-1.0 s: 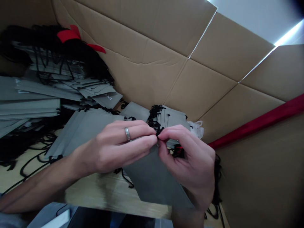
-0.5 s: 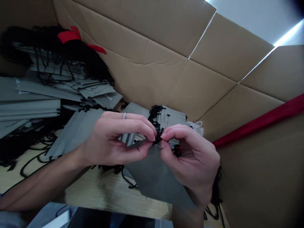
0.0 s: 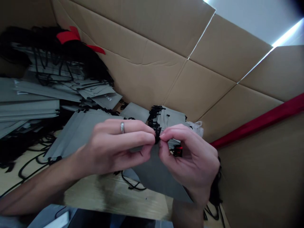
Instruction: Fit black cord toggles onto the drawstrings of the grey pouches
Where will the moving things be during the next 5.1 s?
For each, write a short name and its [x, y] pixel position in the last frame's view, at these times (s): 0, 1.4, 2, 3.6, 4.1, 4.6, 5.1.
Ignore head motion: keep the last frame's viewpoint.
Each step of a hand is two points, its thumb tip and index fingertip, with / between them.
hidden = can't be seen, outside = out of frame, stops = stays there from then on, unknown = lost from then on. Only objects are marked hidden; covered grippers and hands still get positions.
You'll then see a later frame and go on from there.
grey drawstring pouch: [159, 172] [125, 190] [136, 175] [128, 188] [151, 166] [151, 170] [153, 190]
left hand: [152, 143]/[152, 146] [151, 151]/[148, 164] [146, 143]/[149, 154] unknown
right hand: [164, 139]/[161, 143] [158, 163]/[165, 145] [159, 146]/[165, 141] [157, 153]/[163, 140] [163, 140]/[171, 132] [164, 145]/[162, 147] [160, 150]/[159, 152]

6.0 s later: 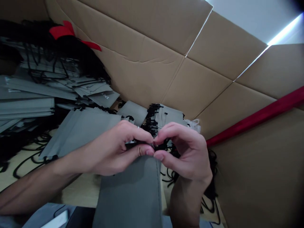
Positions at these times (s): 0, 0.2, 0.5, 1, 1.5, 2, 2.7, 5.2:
grey drawstring pouch: [131, 193] [134, 190] [119, 201] [139, 185] [133, 183] [128, 186] [120, 187] hidden
grey drawstring pouch: [154, 166] [154, 166] [154, 166] [154, 166] [154, 166] [154, 166] [154, 166] [145, 163]
left hand: [156, 148]/[152, 159] [154, 150]/[151, 160] [152, 166]/[153, 175] [151, 149]/[150, 158] [149, 146]/[147, 157] [149, 147]/[143, 159] [145, 144]/[144, 158] unknown
right hand: [151, 161]/[157, 142] [153, 159]/[160, 152] [153, 174]/[162, 162] [158, 150]/[163, 136] [159, 148]/[164, 139] [162, 138]/[166, 143] [148, 161]/[151, 149] [138, 147]/[140, 142]

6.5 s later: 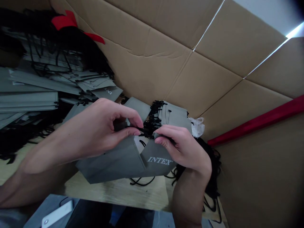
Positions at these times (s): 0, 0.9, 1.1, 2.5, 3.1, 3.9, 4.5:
grey drawstring pouch: hidden [115, 159] [115, 159] [116, 159] [131, 153] [148, 164] [151, 168]
grey drawstring pouch: [159, 158] [159, 158] [159, 158] [160, 159] [163, 152] hidden hidden
right hand: [154, 138]/[154, 143] [157, 135]/[159, 142] [156, 135]/[158, 142] [158, 135]/[160, 142] [159, 135]/[157, 136] [156, 128]/[153, 130] [160, 133]/[155, 137]

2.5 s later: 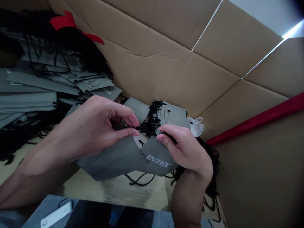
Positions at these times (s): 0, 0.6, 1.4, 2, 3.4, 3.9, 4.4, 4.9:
grey drawstring pouch: [114, 158] [129, 153] [145, 163] [149, 167] [153, 174] [150, 173] [153, 171] [141, 188]
grey drawstring pouch: [158, 158] [162, 151] hidden hidden hidden hidden hidden [165, 169]
left hand: [142, 131]/[138, 133] [143, 130]/[145, 132] [150, 123]/[151, 128] [146, 133]/[150, 136] [146, 137]/[150, 143] [148, 136]/[150, 135] [152, 134]/[154, 130] [153, 145]/[149, 158]
right hand: [156, 134]/[158, 141] [158, 134]/[156, 136] [154, 127]/[151, 129] [158, 133]/[153, 136] [157, 140]/[157, 138] [158, 134]/[156, 133] [160, 132]/[161, 132] [153, 153]/[156, 133]

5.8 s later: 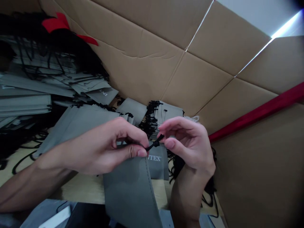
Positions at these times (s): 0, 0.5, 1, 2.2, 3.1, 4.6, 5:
grey drawstring pouch: [129, 190] [121, 192] [149, 167] [111, 204] [132, 187] [146, 162] [153, 149]
left hand: [150, 150]/[137, 164] [149, 150]/[130, 164] [156, 139]/[154, 138] [155, 166]/[145, 177] [152, 141]/[145, 153] [151, 138]/[146, 142] [148, 121]/[142, 119]
right hand: [158, 146]/[160, 132] [153, 142]/[161, 137] [151, 137]/[158, 135] [161, 170]/[158, 154] [164, 127]/[167, 132] [164, 122]/[167, 121] [183, 152]/[188, 145]

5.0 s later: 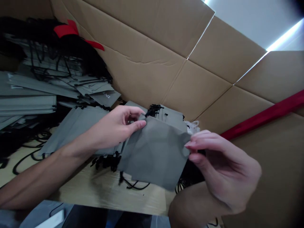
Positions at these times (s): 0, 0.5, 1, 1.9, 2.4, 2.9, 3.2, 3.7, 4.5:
grey drawstring pouch: [156, 152] [150, 118] [145, 174] [138, 156] [150, 152] [148, 123] [146, 142] [129, 164] [138, 165]
left hand: [151, 125]/[145, 123] [137, 104]/[129, 94] [161, 164]/[164, 143] [160, 137]/[163, 135] [156, 151]/[151, 151] [139, 117]/[132, 128] [143, 132]/[134, 141] [157, 135]/[156, 139] [159, 146]/[152, 158]
right hand: [185, 156]/[190, 149] [176, 142]/[165, 137] [154, 148]/[171, 137] [165, 133]/[166, 121] [173, 124]/[177, 125] [164, 127]/[175, 110] [168, 122]/[171, 118] [162, 127]/[165, 125] [170, 134]/[172, 129]

